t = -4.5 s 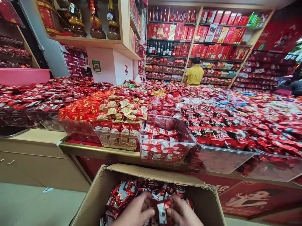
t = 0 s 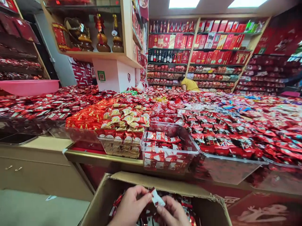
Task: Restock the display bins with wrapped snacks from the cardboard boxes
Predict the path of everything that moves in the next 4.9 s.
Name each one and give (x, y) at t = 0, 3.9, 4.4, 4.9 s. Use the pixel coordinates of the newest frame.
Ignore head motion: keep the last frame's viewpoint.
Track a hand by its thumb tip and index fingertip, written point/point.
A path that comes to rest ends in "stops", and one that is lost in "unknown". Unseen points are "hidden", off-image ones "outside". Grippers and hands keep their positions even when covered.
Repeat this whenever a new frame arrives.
left hand: (151, 194)/(151, 201) (166, 151)/(168, 135) (168, 150)/(169, 136) unknown

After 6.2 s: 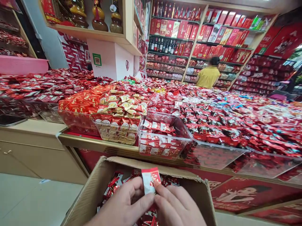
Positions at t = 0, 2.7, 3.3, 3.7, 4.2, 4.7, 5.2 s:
right hand: (160, 202)/(155, 197) (166, 207)/(170, 210) (161, 132)/(159, 133) (160, 136)/(160, 140) (163, 137)/(162, 142) (166, 207)/(165, 210) (157, 187)/(154, 185)

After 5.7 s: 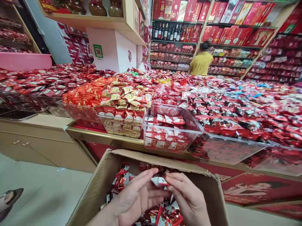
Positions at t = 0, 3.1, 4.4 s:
left hand: (154, 172)/(159, 170) (159, 110)/(160, 112) (134, 207)/(140, 193)
right hand: (171, 187)/(165, 179) (164, 125)/(162, 124) (156, 209)/(151, 197)

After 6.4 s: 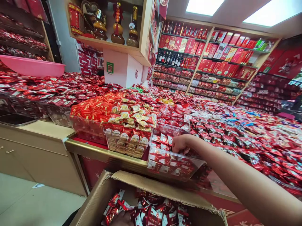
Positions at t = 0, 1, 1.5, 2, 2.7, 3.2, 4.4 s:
red and white snack packet: hidden hidden hidden (156, 207) (174, 197) (166, 207) hidden
left hand: outside/(134, 221) outside unknown
right hand: (173, 159)/(175, 158) (174, 157)/(177, 153) (166, 139)/(164, 136) (163, 210)/(163, 217) (185, 195)/(182, 201) (180, 221)/(172, 213) (156, 133)/(156, 136)

